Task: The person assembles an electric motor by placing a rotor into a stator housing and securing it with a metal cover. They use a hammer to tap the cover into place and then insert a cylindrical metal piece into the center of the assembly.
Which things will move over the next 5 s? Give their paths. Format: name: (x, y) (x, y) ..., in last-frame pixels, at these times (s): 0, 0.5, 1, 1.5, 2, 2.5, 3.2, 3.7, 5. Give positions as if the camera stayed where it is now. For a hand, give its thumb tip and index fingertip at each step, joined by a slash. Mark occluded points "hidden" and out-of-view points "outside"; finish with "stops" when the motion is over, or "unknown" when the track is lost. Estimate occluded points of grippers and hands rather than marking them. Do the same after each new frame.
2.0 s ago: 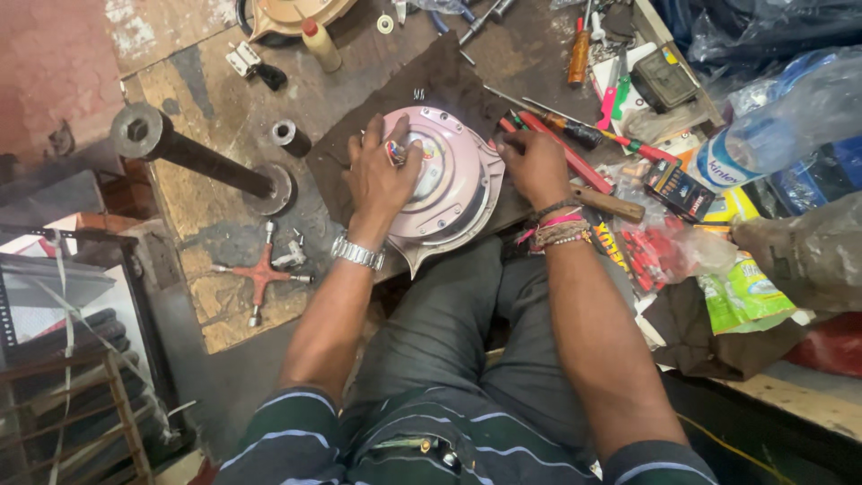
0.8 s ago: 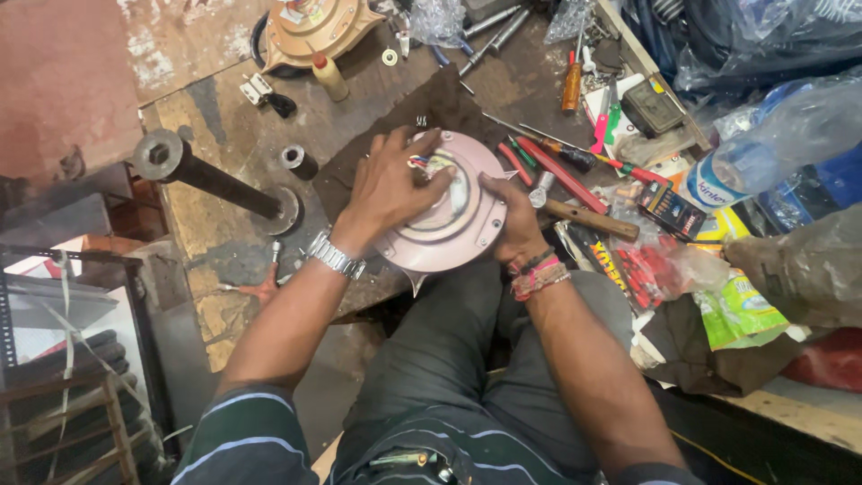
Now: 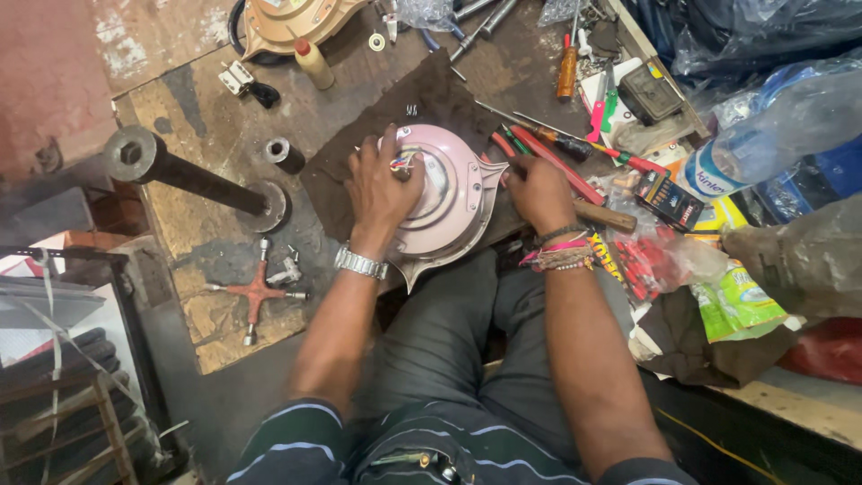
wooden-handled hammer: (590, 213) (590, 213) (590, 213) (590, 213) (590, 213) (590, 213) (590, 213) (590, 213) (565, 198)
left hand: (422, 162)/(394, 126) (427, 171)/(393, 135) (426, 173)/(386, 137) (427, 174)/(394, 143) (446, 182)/(404, 144) (451, 213)/(414, 153) (450, 213)/(411, 155) (452, 214)/(400, 156) (465, 226)/(413, 166)
right hand: (505, 176)/(513, 161) (506, 174)/(512, 159) (504, 178)/(510, 162) (503, 179)/(506, 163) (468, 211)/(477, 160) (457, 233)/(455, 161) (459, 235)/(455, 164) (463, 228)/(463, 159) (556, 209)/(566, 201)

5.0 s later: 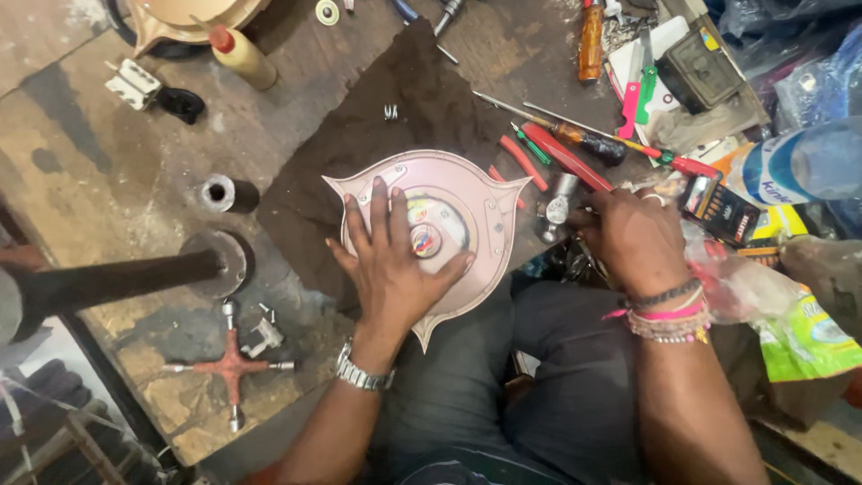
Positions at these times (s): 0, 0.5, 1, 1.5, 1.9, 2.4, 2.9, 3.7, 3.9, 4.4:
wooden-handled hammer: (595, 220) (588, 221) (588, 219) (550, 217) (479, 253) (476, 246) (475, 241) (466, 251) (495, 232) (610, 227)
left hand: (469, 260)/(396, 189) (468, 261)/(396, 191) (468, 259)/(394, 190) (464, 247)/(387, 179) stops
right hand: (579, 224)/(590, 212) (586, 223)/(588, 209) (577, 228)/(587, 203) (535, 259)/(543, 200) (480, 287)/(491, 238) (484, 286)/(490, 241) (476, 282)/(479, 236) (469, 281)/(463, 235) (487, 286)/(492, 246) (624, 269)/(621, 220)

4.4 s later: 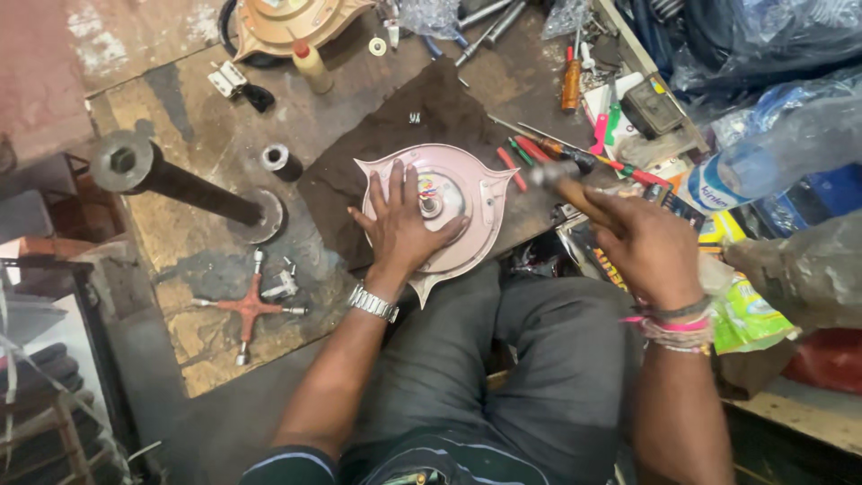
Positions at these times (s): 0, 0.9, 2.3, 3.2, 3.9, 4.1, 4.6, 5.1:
wooden-handled hammer: (587, 202) (625, 233) stops
left hand: (466, 224)/(409, 165) (471, 231)/(421, 168) (442, 189)/(411, 156) (424, 184)/(409, 158) (432, 191)/(406, 158) (436, 190)/(406, 157) (441, 194)/(406, 159) (447, 198)/(408, 159)
right hand: (597, 230)/(593, 189) (520, 176)/(518, 164) (494, 188)/(492, 196) (490, 191)/(477, 195) (484, 200)/(475, 200) (486, 202)/(479, 204) (512, 196)/(519, 198) (533, 168)/(539, 161)

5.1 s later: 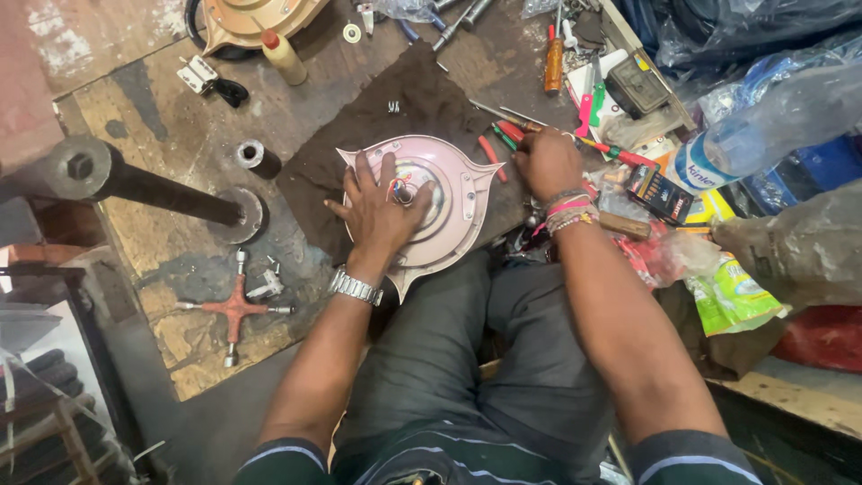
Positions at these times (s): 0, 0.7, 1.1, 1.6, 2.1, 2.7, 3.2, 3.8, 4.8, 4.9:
small green screwdriver: (506, 139) (530, 130) (482, 178) (471, 185) (468, 190) (473, 185) (520, 143) (514, 150) (473, 178) (468, 183)
right hand: (518, 157)/(524, 150) (530, 136)/(537, 122) (486, 183)/(489, 163) (466, 197)/(471, 180) (465, 197)/(474, 179) (477, 201)/(477, 158) (502, 157)/(512, 134) (502, 162)/(510, 143) (462, 192)/(471, 174) (459, 197)/(465, 179)

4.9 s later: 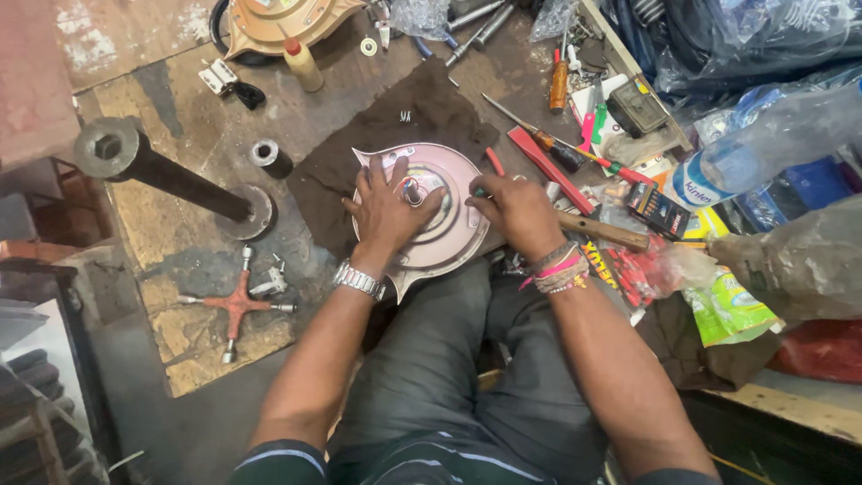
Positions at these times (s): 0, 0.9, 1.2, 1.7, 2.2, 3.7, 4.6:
short hollow metal cylinder: (271, 158) (271, 158) (271, 158) (271, 158) (271, 158) (334, 163) (407, 184)
left hand: (445, 197)/(404, 159) (418, 222)/(373, 154) (383, 219)/(354, 175) (399, 187)/(396, 180) (393, 208)/(392, 200) (360, 176)/(297, 130) (429, 196)/(393, 145)
right hand: (469, 204)/(475, 187) (484, 196)/(499, 150) (494, 173)/(500, 158) (491, 174)/(492, 164) (393, 204)/(397, 180) (401, 199)/(415, 162) (509, 179)/(524, 133)

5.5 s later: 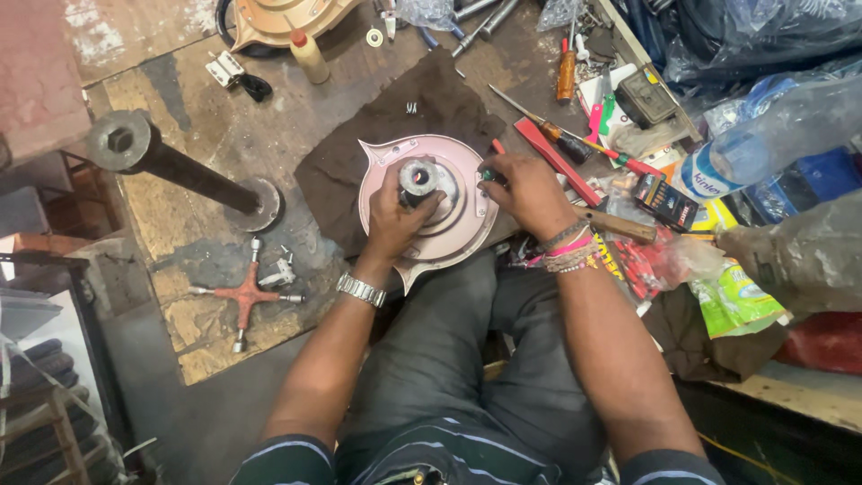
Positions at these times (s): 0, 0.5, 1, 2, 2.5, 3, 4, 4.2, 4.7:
wooden-handled hammer: (602, 221) (594, 214) (586, 213) (585, 217) (598, 212) (495, 222) (511, 207) (498, 211) (520, 217)
right hand: (481, 189)/(483, 167) (603, 218)/(616, 211) (600, 233)/(607, 215) (594, 235)/(602, 216) (598, 229)/(611, 197) (507, 254)/(515, 201) (521, 233)/(528, 179) (514, 241)/(519, 188) (508, 251)/(525, 200)

